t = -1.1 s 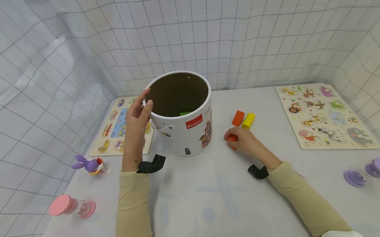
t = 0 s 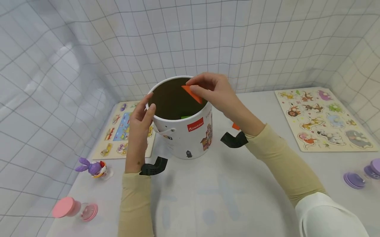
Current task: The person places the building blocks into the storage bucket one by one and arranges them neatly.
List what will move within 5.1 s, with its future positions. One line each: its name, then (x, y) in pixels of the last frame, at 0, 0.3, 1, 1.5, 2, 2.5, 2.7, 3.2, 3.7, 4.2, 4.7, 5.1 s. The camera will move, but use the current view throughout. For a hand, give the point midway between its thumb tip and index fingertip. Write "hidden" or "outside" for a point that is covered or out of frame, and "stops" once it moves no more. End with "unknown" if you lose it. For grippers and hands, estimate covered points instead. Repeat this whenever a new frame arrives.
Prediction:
orange triangular block: (193, 93) (196, 108) hidden hidden hidden hidden hidden hidden hidden hidden hidden hidden
yellow cylinder block: (248, 121) (248, 121) (248, 121) (249, 120) (249, 120) (240, 114) (227, 115) (220, 115) (204, 94) hidden hidden hidden
right hand: (185, 87) (182, 92) (239, 116) (242, 122) (242, 121) (234, 115) (223, 117) (204, 120) (188, 99) (206, 102) (232, 121) (228, 126)

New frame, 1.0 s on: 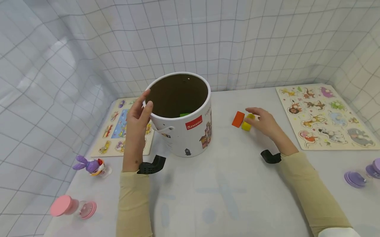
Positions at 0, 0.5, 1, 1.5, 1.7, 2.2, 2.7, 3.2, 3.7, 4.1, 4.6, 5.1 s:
yellow cylinder block: (248, 122) (250, 120) (250, 119) (241, 114) (229, 115) (212, 117) (195, 97) hidden hidden hidden hidden hidden
orange rectangular block: (238, 119) (238, 119) (238, 119) (238, 119) (238, 119) (238, 119) (238, 119) (238, 119) (238, 118) (236, 122) (235, 122) (217, 85)
right hand: (239, 114) (242, 120) (242, 119) (233, 113) (222, 115) (202, 118) (186, 97) (205, 100) (232, 119) (228, 123) (226, 121) (208, 85)

